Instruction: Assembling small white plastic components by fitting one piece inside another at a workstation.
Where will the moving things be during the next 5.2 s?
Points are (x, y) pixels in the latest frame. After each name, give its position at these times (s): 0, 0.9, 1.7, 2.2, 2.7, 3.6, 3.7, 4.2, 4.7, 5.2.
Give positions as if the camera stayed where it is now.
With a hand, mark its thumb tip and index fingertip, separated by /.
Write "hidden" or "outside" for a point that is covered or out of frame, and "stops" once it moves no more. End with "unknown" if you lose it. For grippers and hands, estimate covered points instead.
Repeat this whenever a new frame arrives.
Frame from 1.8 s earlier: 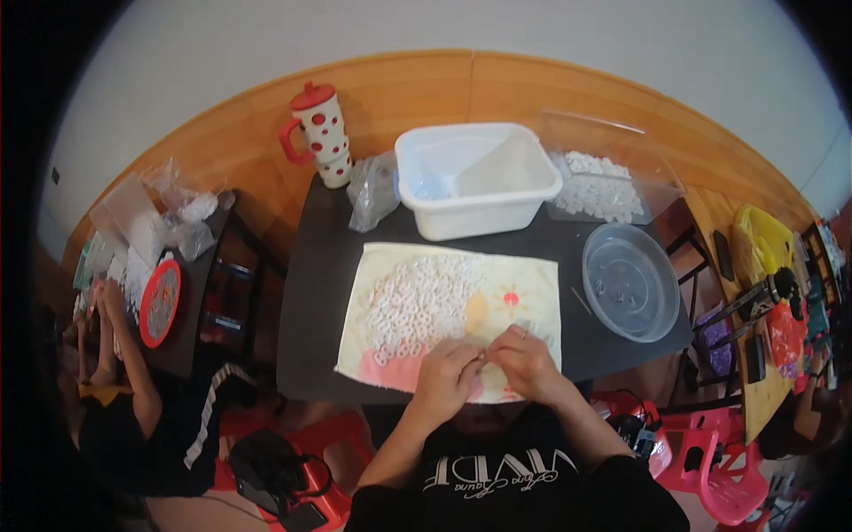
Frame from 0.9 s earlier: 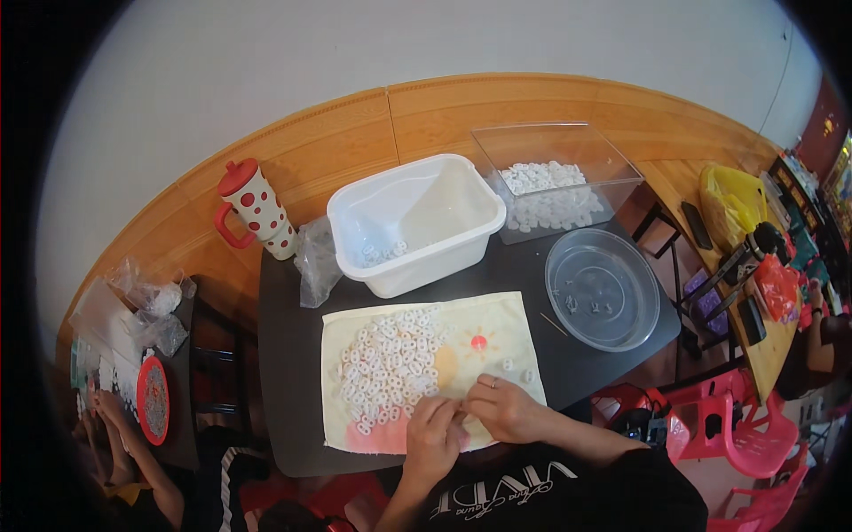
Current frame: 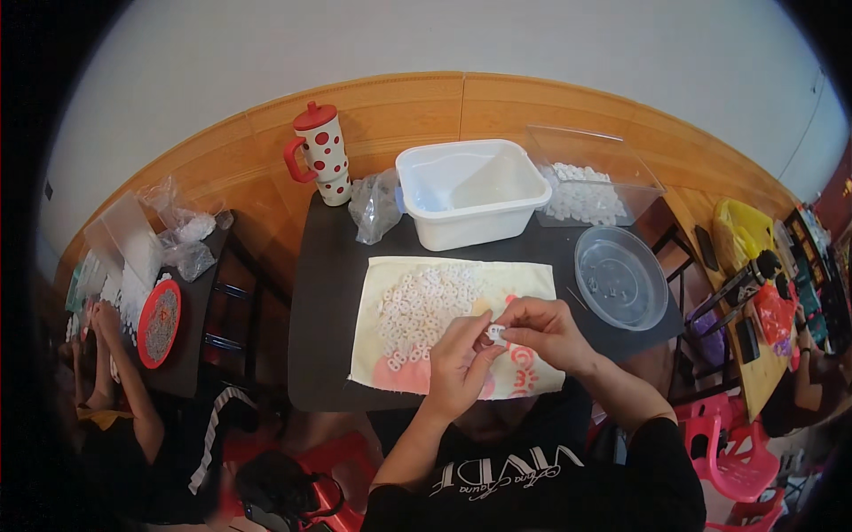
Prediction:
small white plastic assembly: (495, 334) (581, 151) hidden hidden hidden hidden hidden hidden hidden hidden
left hand: (495, 346)/(486, 314) (506, 363)/(507, 354) (507, 368)/(507, 362) (505, 366)/(505, 359) (494, 355)/(495, 337) (501, 340)/(505, 325) (500, 338)/(503, 323) (492, 352)/(499, 338) (497, 354)/(500, 344) (495, 354)/(498, 350)
right hand: (506, 336)/(499, 326) (601, 157)/(597, 159) (527, 311)/(510, 303) (507, 312)/(505, 304) (503, 303)/(499, 297) (528, 339)/(523, 331) (525, 340)/(520, 331) (518, 347)/(515, 339) (523, 348)/(521, 342) (616, 287)/(613, 282)

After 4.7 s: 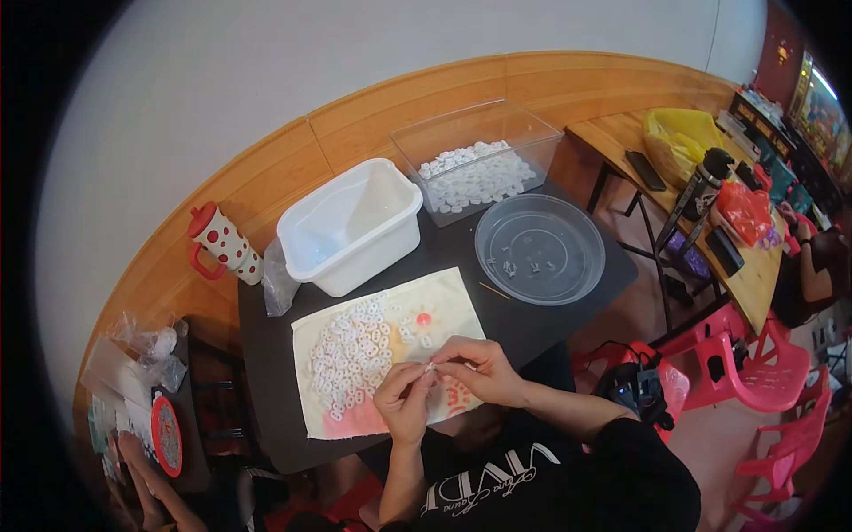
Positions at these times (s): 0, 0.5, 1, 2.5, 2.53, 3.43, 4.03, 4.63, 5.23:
small white plastic base piece: (430, 367) (430, 369) (430, 373) (441, 369) (439, 369) (441, 376) (442, 375) (400, 364) (417, 370)
left hand: (426, 375)/(424, 366) (425, 376)/(425, 372) (430, 378)/(426, 379) (437, 376)/(426, 358) (437, 376)/(426, 357) (438, 380)/(430, 362) (443, 377)/(431, 359) (399, 373)/(395, 366) (416, 377)/(408, 362)
right hand: (446, 364)/(441, 359) (543, 258)/(538, 254) (543, 263)/(536, 260) (455, 350)/(452, 344) (447, 357)/(442, 351) (446, 368)/(438, 368) (442, 359)/(432, 357) (442, 376)/(435, 373) (453, 378)/(447, 374)

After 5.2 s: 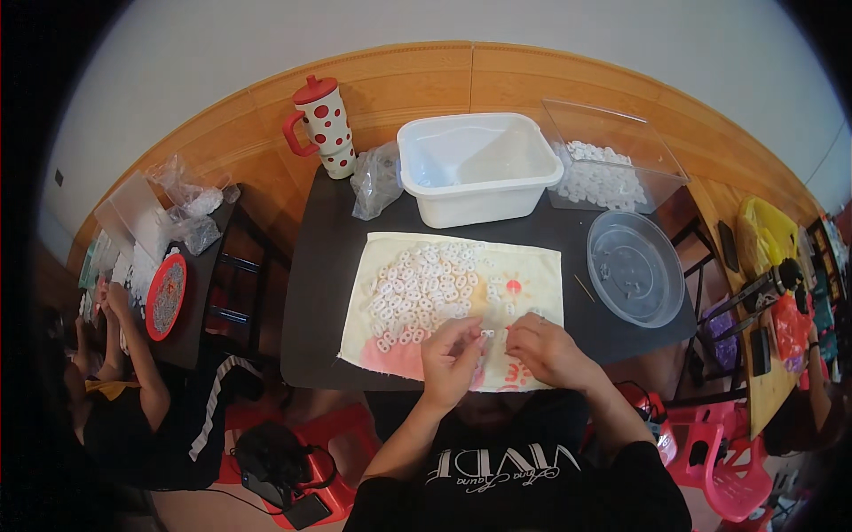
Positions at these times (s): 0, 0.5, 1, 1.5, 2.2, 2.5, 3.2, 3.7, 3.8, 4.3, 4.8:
right hand: (517, 354)/(515, 349) (509, 341)/(506, 334) (509, 340)/(507, 333) (509, 340)/(507, 332) (509, 332)/(506, 321) (506, 335)/(496, 322) (497, 337)/(489, 328) (509, 325)/(504, 317) (527, 312)/(522, 306) (522, 344)/(516, 338) (528, 341)/(522, 330)

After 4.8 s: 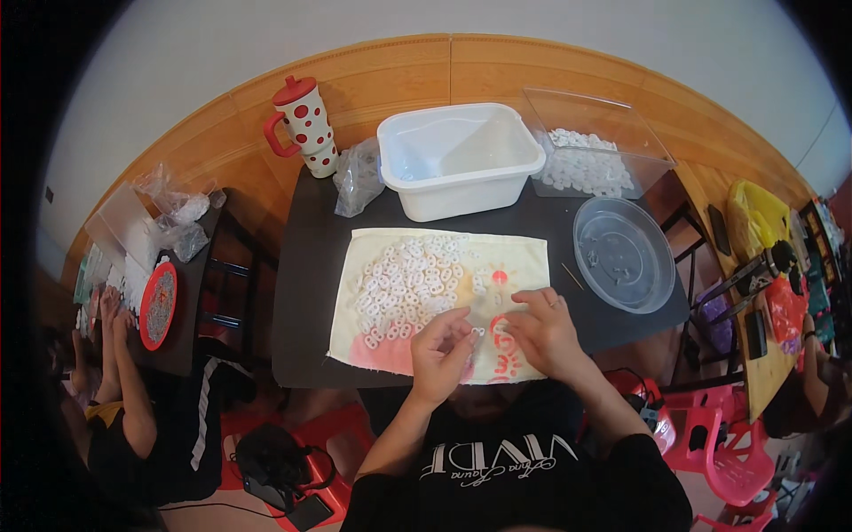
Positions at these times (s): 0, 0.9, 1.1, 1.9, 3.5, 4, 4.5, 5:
left hand: (473, 335)/(468, 310) (476, 339)/(474, 312) (476, 339)/(475, 312) (475, 337)/(476, 317) (472, 344)/(475, 341) (480, 334)/(483, 321) (482, 340)/(489, 329) (485, 341)/(492, 329)
right hand: (518, 331)/(511, 321) (492, 322)/(492, 316) (491, 325)/(490, 318) (493, 334)/(487, 324) (498, 346)/(492, 341) (528, 301)/(527, 297) (516, 250)/(511, 244) (503, 281)/(495, 274)

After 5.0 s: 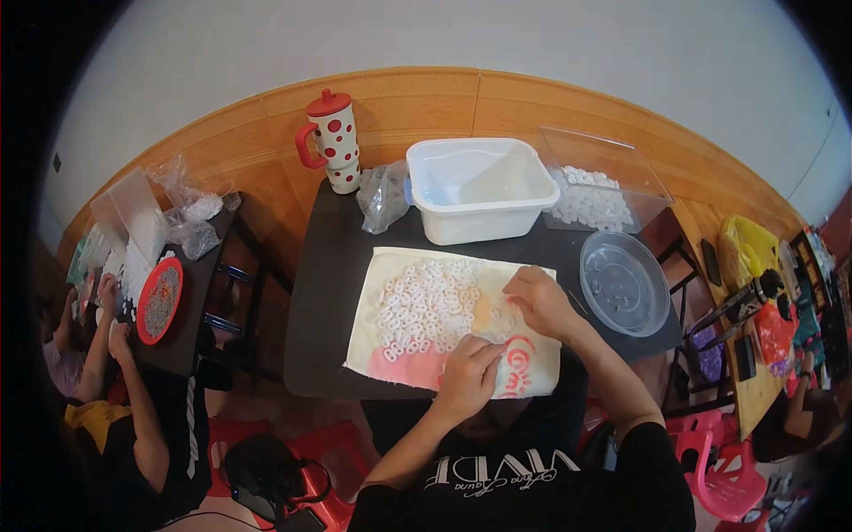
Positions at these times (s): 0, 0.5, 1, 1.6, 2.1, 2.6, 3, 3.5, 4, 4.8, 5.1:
small white plastic base piece: hidden (499, 339) (489, 344) (487, 349) (491, 354) (490, 353) (493, 350) (495, 348) (495, 348) (494, 352) (491, 342)
left hand: (496, 359)/(504, 348) (491, 353)/(495, 343) (482, 345)/(490, 328) (482, 351)/(487, 341) (487, 356)/(489, 347) (487, 356)/(490, 348) (488, 353)/(492, 341) (490, 353)/(495, 340) (490, 353)/(495, 340) (488, 350)/(492, 343) (486, 346)/(488, 335)
right hand: (513, 305)/(506, 298) (512, 309)/(513, 303) (509, 355)/(509, 349) (579, 286)/(575, 280) (600, 286)/(593, 282) (603, 291)/(596, 283) (540, 341)/(540, 327) (509, 345)/(508, 330) (508, 343)/(509, 337) (500, 345)/(500, 341) (537, 316)/(533, 309)

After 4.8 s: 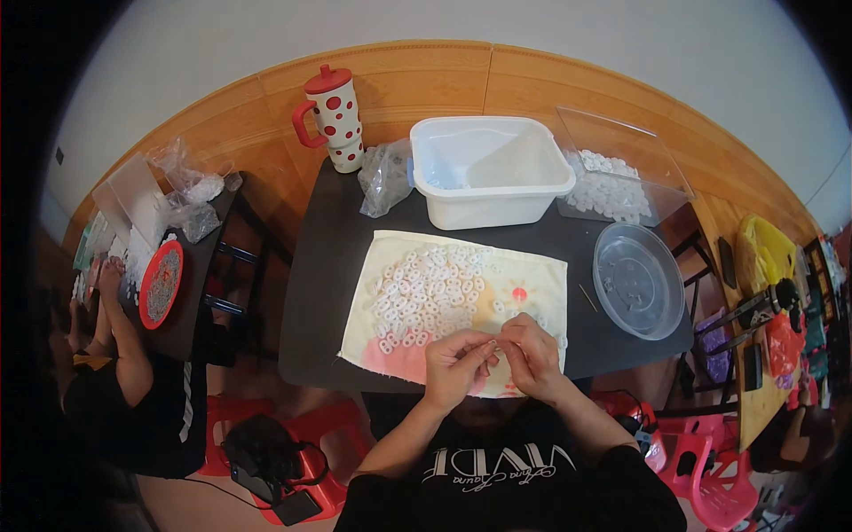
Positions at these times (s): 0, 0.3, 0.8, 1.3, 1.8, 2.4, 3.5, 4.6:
left hand: (489, 346)/(493, 338) (487, 341)/(490, 330) (479, 338)/(479, 322) (481, 340)/(483, 327) (479, 339)/(483, 328) (481, 339)/(486, 328) (486, 341)/(489, 331) (492, 349)/(493, 330)
right hand: (502, 341)/(501, 338) (543, 312)/(539, 305) (517, 345)/(513, 337) (514, 345)/(507, 335) (528, 339)/(520, 330) (521, 343)/(514, 334) (503, 344)/(502, 333) (510, 341)/(507, 334)

